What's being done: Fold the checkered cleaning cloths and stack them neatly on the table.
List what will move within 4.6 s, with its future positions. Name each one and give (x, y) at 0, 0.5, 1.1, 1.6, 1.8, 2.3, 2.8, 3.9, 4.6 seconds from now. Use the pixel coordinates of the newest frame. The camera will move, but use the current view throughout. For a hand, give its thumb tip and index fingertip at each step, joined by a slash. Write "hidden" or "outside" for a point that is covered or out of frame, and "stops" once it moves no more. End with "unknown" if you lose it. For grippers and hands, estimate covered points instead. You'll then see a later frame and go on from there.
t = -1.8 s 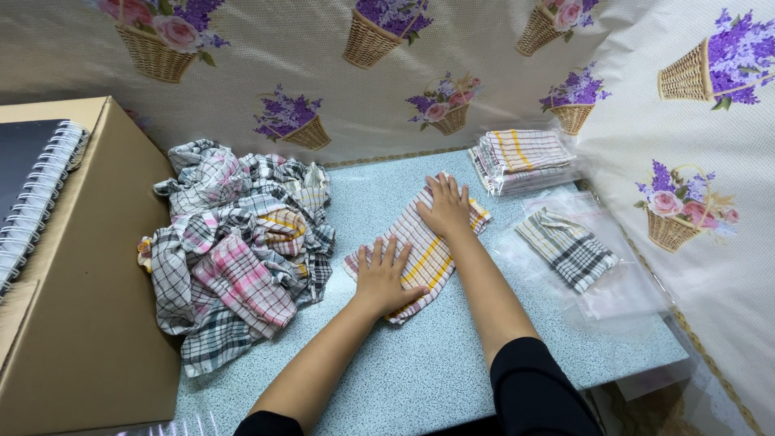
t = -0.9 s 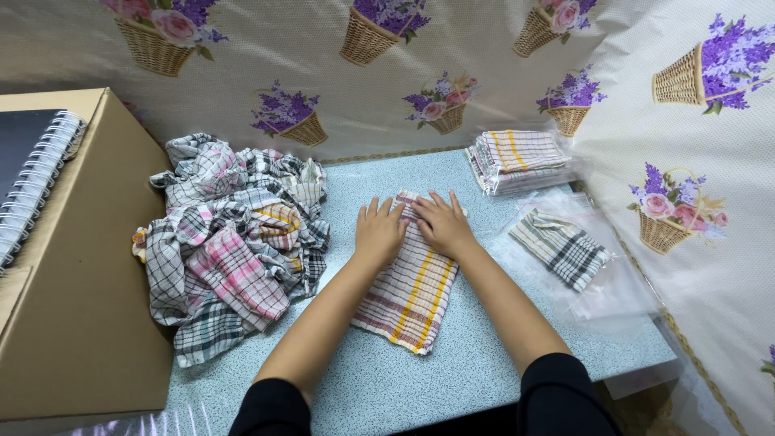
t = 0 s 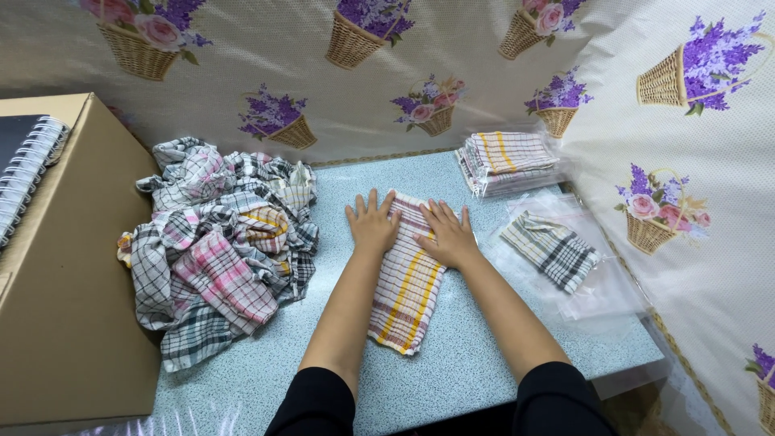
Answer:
white checkered cloth with yellow and maroon stripes: (406, 274) (398, 251) (397, 230) (394, 235) (397, 237) (396, 238) (403, 232) (416, 233) (419, 231)
left hand: (400, 209)/(391, 194) (377, 190)/(375, 182) (401, 249)/(385, 226) (396, 251)/(365, 217) (379, 245)/(364, 221) (367, 252)/(345, 222) (345, 240)/(348, 224) (367, 225)/(365, 208) (387, 214)/(384, 196)
right hand: (412, 236)/(420, 208) (415, 219)/(430, 196) (386, 228)/(377, 223) (384, 236)/(405, 204) (389, 232)/(417, 203) (408, 212)/(425, 192) (344, 290)/(347, 267) (403, 258)/(409, 264) (395, 254)/(404, 251)

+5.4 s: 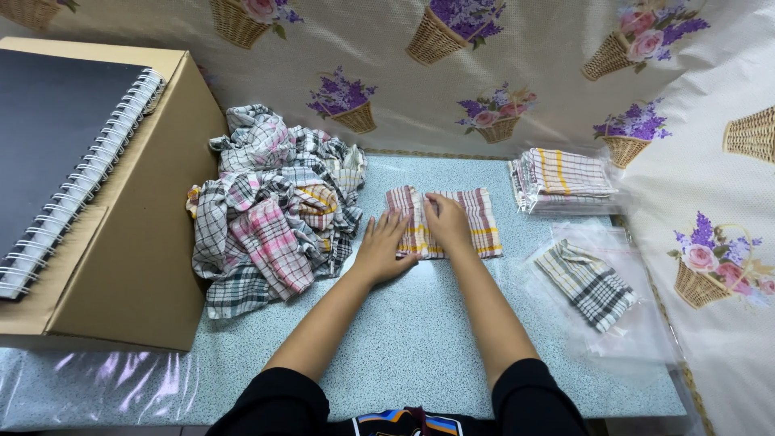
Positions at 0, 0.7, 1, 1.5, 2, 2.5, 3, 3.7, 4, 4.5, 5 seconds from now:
white checkered cloth with yellow and maroon stripes: (444, 224) (449, 234) (449, 235) (450, 235) (450, 235) (450, 235) (451, 235) (451, 230) (450, 229) (448, 215) (452, 208)
left hand: (422, 259)/(410, 218) (401, 251)/(405, 247) (409, 257)/(411, 255) (414, 253)/(415, 247) (416, 260)/(417, 254) (418, 259)/(418, 255) (416, 246)/(419, 234) (417, 251)/(411, 228) (420, 249)/(412, 228) (473, 303)/(470, 290) (420, 218)/(430, 199)
right hand: (425, 205)/(425, 199) (434, 205)/(437, 207) (429, 206)/(431, 208) (432, 207)/(434, 209) (436, 206)/(439, 208) (433, 215)/(439, 218) (433, 206)/(435, 209) (430, 220)/(435, 224) (424, 214)/(426, 215) (454, 216)/(456, 218) (452, 238)/(445, 237)

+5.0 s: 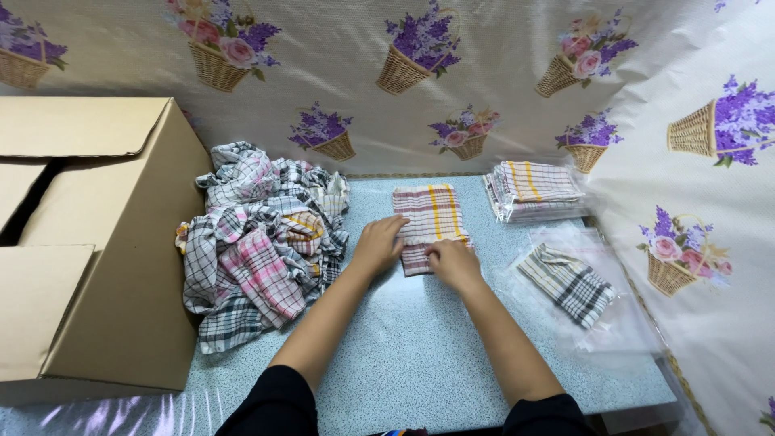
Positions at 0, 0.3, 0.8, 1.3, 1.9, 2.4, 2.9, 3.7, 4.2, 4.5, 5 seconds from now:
white checkered cloth with yellow and maroon stripes: (431, 228) (428, 226) (422, 238) (405, 244) stops
left hand: (401, 240)/(409, 221) (409, 238)/(400, 234) (422, 258)/(415, 235) (433, 259)/(434, 236) (459, 273)/(444, 246) (461, 276)/(446, 247) (458, 279)/(450, 251) (460, 282)/(448, 249) (459, 277)/(447, 251) (448, 276)/(446, 251) (449, 276)/(445, 250)
right hand: (434, 257)/(427, 257) (454, 253)/(448, 254) (438, 252)/(443, 231) (443, 245)/(444, 247) (460, 228)/(459, 227) (460, 221)/(460, 222) (441, 224)/(447, 224) (431, 227)/(435, 221) (435, 221)/(446, 224) (437, 220)/(445, 217) (458, 230)/(461, 248)

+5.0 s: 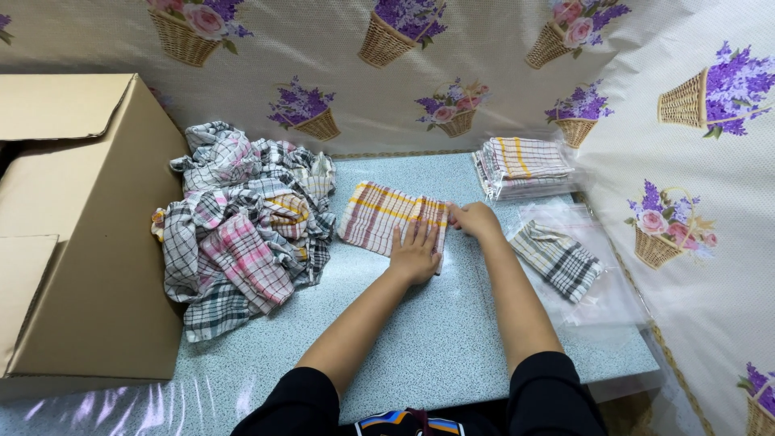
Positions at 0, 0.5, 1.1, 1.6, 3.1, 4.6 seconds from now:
left hand: (439, 252)/(435, 226) (440, 252)/(434, 226) (443, 253)/(433, 225) (433, 232)/(415, 206) (414, 255)/(404, 254) (447, 263)/(418, 227)
right hand: (447, 206)/(450, 224) (433, 202)/(437, 187) (431, 202)/(436, 195) (430, 200)/(434, 198) (426, 202)/(432, 200) (425, 202)/(439, 201)

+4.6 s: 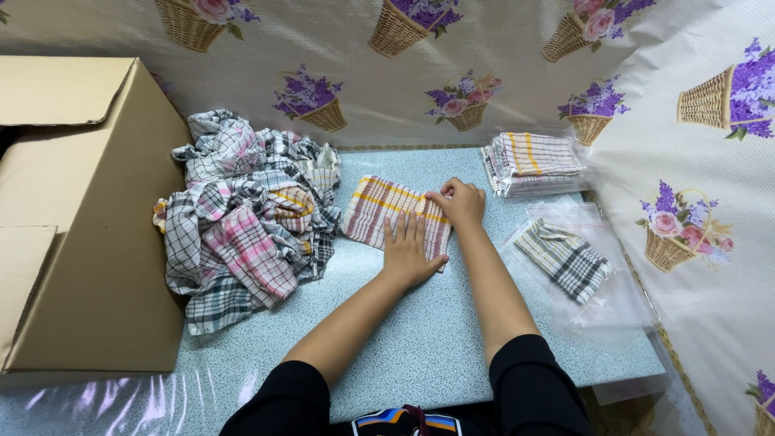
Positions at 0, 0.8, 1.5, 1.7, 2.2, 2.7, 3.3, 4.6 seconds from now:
white checkered cloth with yellow and maroon stripes: (396, 219) (394, 221) (393, 220) (393, 219) (394, 219) (394, 219) (397, 220) (397, 204)
right hand: (428, 195)/(443, 195) (423, 221)/(415, 205) (421, 217)/(419, 185) (424, 200)/(421, 182) (424, 187)/(429, 188) (416, 189)/(422, 187) (432, 180)/(438, 183) (425, 201)/(428, 183)

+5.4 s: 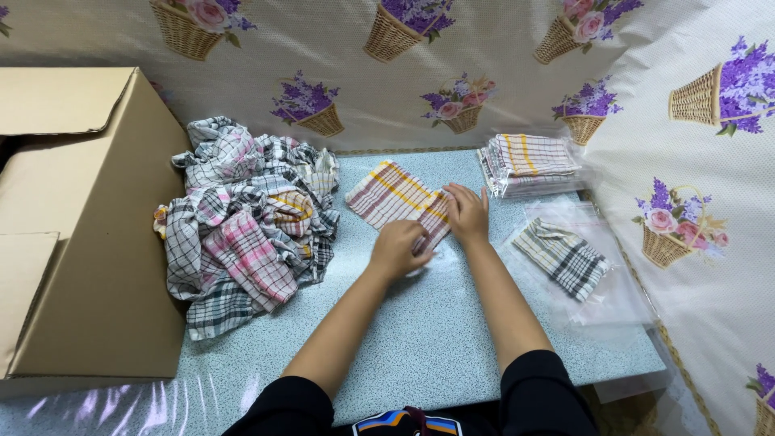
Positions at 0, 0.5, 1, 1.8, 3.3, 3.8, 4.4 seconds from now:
white checkered cloth with yellow and maroon stripes: (400, 206) (401, 203) (401, 200) (427, 225) (411, 219) (406, 217) (404, 219)
left hand: (431, 251)/(426, 239) (423, 252)/(423, 249) (415, 248)/(414, 247) (399, 222)/(404, 218) (385, 215)/(378, 210) (377, 213)/(372, 211) (359, 206)/(358, 201)
right hand: (451, 196)/(444, 189) (457, 204)/(445, 203) (464, 211)/(442, 207) (454, 212)/(451, 204) (428, 189)/(431, 187) stops

